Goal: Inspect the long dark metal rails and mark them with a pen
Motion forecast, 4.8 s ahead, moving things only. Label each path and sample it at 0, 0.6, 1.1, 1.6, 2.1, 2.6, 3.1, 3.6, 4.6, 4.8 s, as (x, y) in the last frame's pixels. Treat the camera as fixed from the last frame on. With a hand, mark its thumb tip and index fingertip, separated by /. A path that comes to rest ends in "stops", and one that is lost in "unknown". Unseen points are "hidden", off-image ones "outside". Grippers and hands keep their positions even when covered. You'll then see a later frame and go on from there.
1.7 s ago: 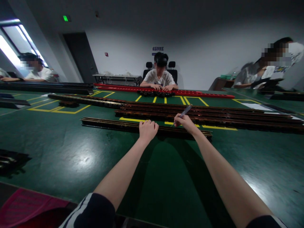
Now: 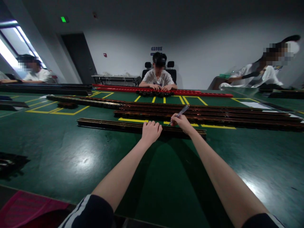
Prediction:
long dark metal rail bundle: (141, 127) (140, 128) (139, 127) (137, 127) (137, 127) (137, 127) (134, 127) stops
left hand: (161, 125)/(159, 128) (161, 124)/(158, 128) (160, 122)/(157, 127) (157, 123)/(155, 127) (158, 123)/(155, 127) (157, 123)/(154, 127) (154, 123)/(153, 127) (163, 126)/(161, 127) stops

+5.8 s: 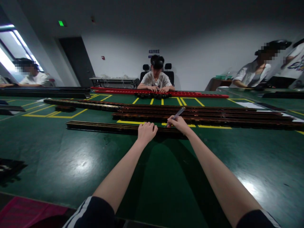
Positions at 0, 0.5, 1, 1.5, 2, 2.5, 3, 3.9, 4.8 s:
grey marking pen: (178, 114) (180, 114) (181, 113) (181, 114) (181, 113) (182, 114) (184, 113) (194, 116) (193, 115)
long dark metal rail bundle: (127, 129) (127, 128) (128, 129) (129, 129) (129, 129) (128, 129) (129, 128) (134, 127) (137, 125)
left hand: (156, 125)/(154, 129) (156, 125)/(154, 129) (156, 125)/(154, 129) (156, 125)/(154, 129) (158, 126)/(157, 129) (162, 126)/(161, 130) (164, 124)/(162, 128) (165, 124)/(165, 128) (165, 127)/(164, 127)
right hand: (166, 120)/(168, 122) (171, 119)/(172, 122) (172, 119)/(173, 122) (172, 119)/(173, 122) (171, 119)/(173, 122) (171, 119)/(173, 122) (173, 118)/(175, 122) (183, 118)/(185, 123) (183, 116)/(184, 123)

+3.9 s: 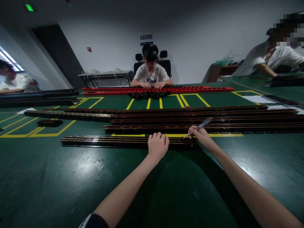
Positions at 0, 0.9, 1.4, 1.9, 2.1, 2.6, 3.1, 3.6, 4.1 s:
grey marking pen: (200, 127) (199, 126) (200, 128) (201, 128) (202, 128) (202, 128) (203, 127) (206, 128) (209, 127)
left hand: (167, 136)/(166, 139) (167, 140)/(165, 138) (164, 138)/(161, 138) (165, 139)/(162, 138) (165, 139)/(163, 137) (166, 140)/(163, 137) (179, 144)/(173, 137) (181, 145)/(174, 138) (181, 146)/(175, 138)
right hand: (188, 128)/(189, 134) (187, 127)/(189, 134) (189, 129)/(189, 135) (189, 129)/(190, 136) (189, 129)/(190, 136) (189, 129)/(190, 135) (191, 128)/(191, 135) (194, 127)/(195, 135) (197, 126)/(197, 134)

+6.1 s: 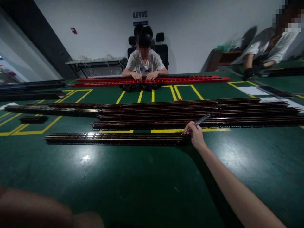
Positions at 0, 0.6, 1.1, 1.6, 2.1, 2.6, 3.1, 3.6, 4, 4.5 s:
grey marking pen: (199, 122) (199, 123) (200, 126) (177, 145) (168, 147) (184, 140) (177, 143) (178, 141) (177, 141) (182, 132)
long dark metal rail bundle: (117, 139) (117, 139) (117, 139) (117, 138) (126, 138) (143, 135) (152, 135) (161, 134) (163, 134) (168, 123)
right hand: (187, 122)/(189, 129) (188, 123)/(189, 129) (196, 120)/(194, 126) (171, 135)/(169, 136) (162, 140)/(163, 141) (183, 136)/(179, 135) (172, 136)/(172, 137) (181, 137)/(175, 136) (177, 137)/(173, 136) (184, 124)/(178, 126)

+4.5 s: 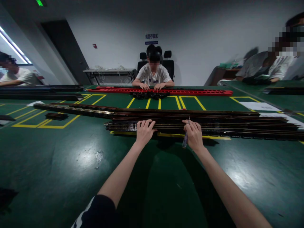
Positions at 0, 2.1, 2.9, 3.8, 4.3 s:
grey marking pen: (186, 137) (172, 158) (180, 157) (176, 166) (191, 150)
long dark metal rail bundle: (7, 198) outside (74, 194) (149, 161) (164, 156)
left hand: (154, 128)/(155, 123) (35, 178)/(37, 179) (154, 160)/(156, 156) (164, 148)/(166, 142) (143, 141)/(143, 140)
right hand: (187, 130)/(182, 131) (172, 151)/(167, 151) (177, 151)/(175, 149) (172, 154)/(170, 155) (187, 143)/(188, 147)

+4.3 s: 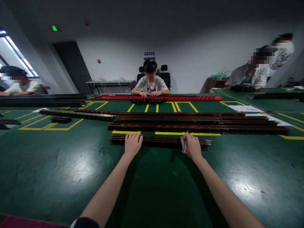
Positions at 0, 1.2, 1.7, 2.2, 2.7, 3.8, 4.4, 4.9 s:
grey marking pen: (185, 143) (181, 144) (181, 144) (182, 142) (183, 141) (156, 132) stops
long dark metal rail bundle: (160, 142) (179, 141) (180, 141) (181, 139) (184, 137) (186, 138) stops
left hand: (142, 136)/(142, 137) (135, 134)/(137, 134) (130, 134)/(135, 134) (134, 132)/(137, 133) (136, 133)/(139, 133) (135, 132)/(137, 136) stops
right hand: (181, 138)/(183, 141) (174, 137)/(178, 140) (176, 138)/(177, 139) (175, 138)/(179, 138) (177, 137)/(180, 136) (144, 131)/(145, 136) stops

